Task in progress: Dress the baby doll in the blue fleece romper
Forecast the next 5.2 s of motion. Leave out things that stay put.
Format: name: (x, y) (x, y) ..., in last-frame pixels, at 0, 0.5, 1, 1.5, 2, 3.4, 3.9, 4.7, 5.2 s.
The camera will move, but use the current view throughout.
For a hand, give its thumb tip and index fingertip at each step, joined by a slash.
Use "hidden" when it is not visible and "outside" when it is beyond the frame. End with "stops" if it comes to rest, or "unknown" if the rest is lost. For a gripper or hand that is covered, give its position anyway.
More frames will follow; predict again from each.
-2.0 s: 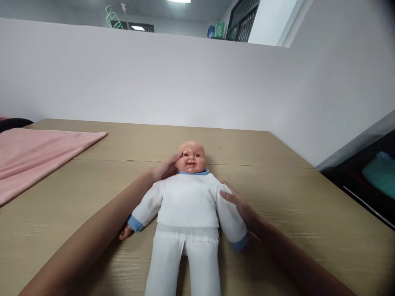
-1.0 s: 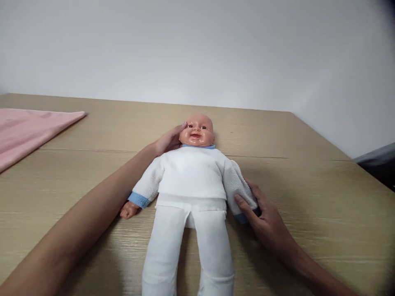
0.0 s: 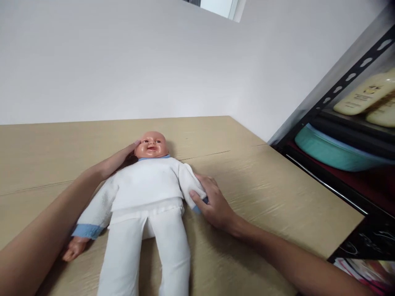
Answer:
left hand: (141, 142)/(152, 154) (145, 167)/(148, 161) outside outside unknown
right hand: (191, 192)/(190, 175) (205, 193)/(202, 173) outside outside unknown

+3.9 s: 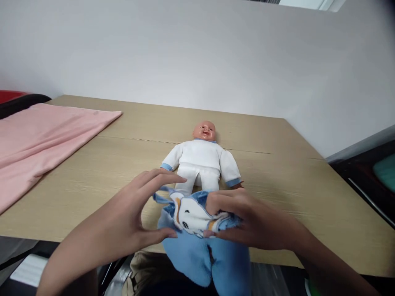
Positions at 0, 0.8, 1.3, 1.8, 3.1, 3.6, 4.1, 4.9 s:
blue fleece romper: (204, 240) (205, 241) (197, 239) (196, 248) (195, 220) (195, 235) (196, 222) (195, 210)
left hand: (175, 230)/(184, 182) (193, 217)/(189, 228) (184, 255)/(195, 234) (170, 285)/(194, 258) (184, 205)/(183, 196) (182, 228)/(189, 207) (176, 209)/(182, 199) (166, 196)/(170, 195)
right hand: (205, 235)/(213, 225) (213, 267)/(201, 242) (202, 228)/(206, 223) (210, 258)/(209, 246) (197, 206)/(198, 205) (199, 230)/(195, 213) (196, 216)/(192, 213) (212, 207)/(211, 198)

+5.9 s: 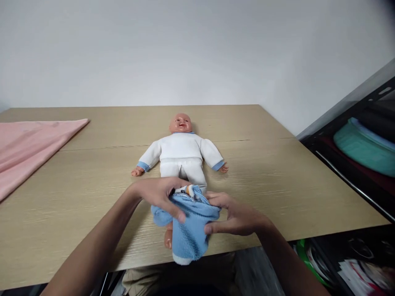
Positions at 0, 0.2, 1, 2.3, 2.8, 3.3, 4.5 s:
blue fleece romper: (188, 219) (193, 219) (187, 200) (194, 215) (193, 214) (188, 210) (188, 202)
left hand: (186, 219)/(197, 207) (183, 216)/(191, 210) (186, 204)/(194, 201) (187, 213)/(196, 202) (185, 219)/(191, 212) (185, 221)/(193, 213) (174, 207)/(173, 197)
right hand: (204, 232)/(204, 222) (206, 212)/(191, 200) (198, 205)/(193, 195) (202, 229)/(203, 215) (204, 216)/(206, 219) (204, 220)/(205, 212) (216, 187)/(212, 186)

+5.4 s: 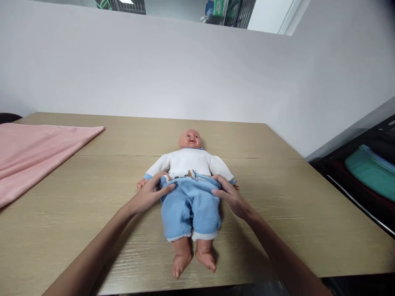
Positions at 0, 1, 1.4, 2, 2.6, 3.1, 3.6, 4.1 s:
baby doll in white outfit: (190, 174) (192, 174) (192, 173) (192, 166) (193, 170) (191, 168) (189, 171) (188, 170)
blue fleece romper: (191, 201) (194, 193) (195, 192) (194, 187) (193, 187) (190, 184) (188, 188) (188, 188)
left hand: (177, 183)/(173, 182) (174, 174)/(175, 176) (180, 172)/(178, 173) (171, 159)/(172, 165) (169, 162)/(171, 167) (164, 168)/(168, 167) (159, 155)/(161, 157) (164, 154)/(165, 156)
right hand: (210, 189)/(208, 184) (211, 175)/(206, 174) (205, 179)/(211, 178) (207, 163)/(209, 160) (164, 163)/(157, 161) (180, 146)/(165, 142) (175, 154)/(164, 152) (174, 156)/(180, 162)

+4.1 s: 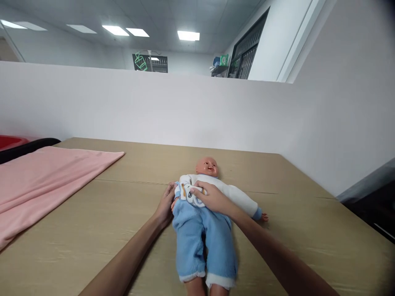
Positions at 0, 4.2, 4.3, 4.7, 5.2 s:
baby doll in white outfit: (204, 206) (209, 213) (208, 212) (208, 214) (208, 218)
blue fleece romper: (204, 229) (208, 234) (208, 233) (208, 234) (208, 238)
right hand: (191, 189)/(196, 195) (203, 185)/(207, 186) (209, 186)/(212, 190) (238, 213)/(235, 215) (249, 216)/(247, 204)

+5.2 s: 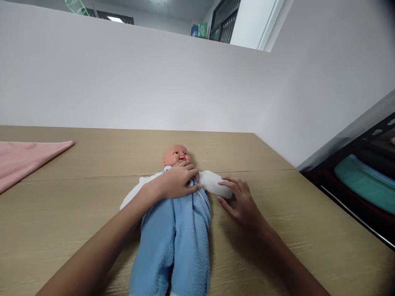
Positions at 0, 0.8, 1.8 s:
baby doll in white outfit: (180, 206) (176, 203) (178, 194)
blue fleece romper: (177, 230) (174, 229) (177, 219)
left hand: (201, 187)/(198, 183) (146, 214)/(143, 221) (156, 215)/(162, 209)
right hand: (221, 198)/(220, 186) (202, 231)/(204, 218) (206, 211)/(212, 211)

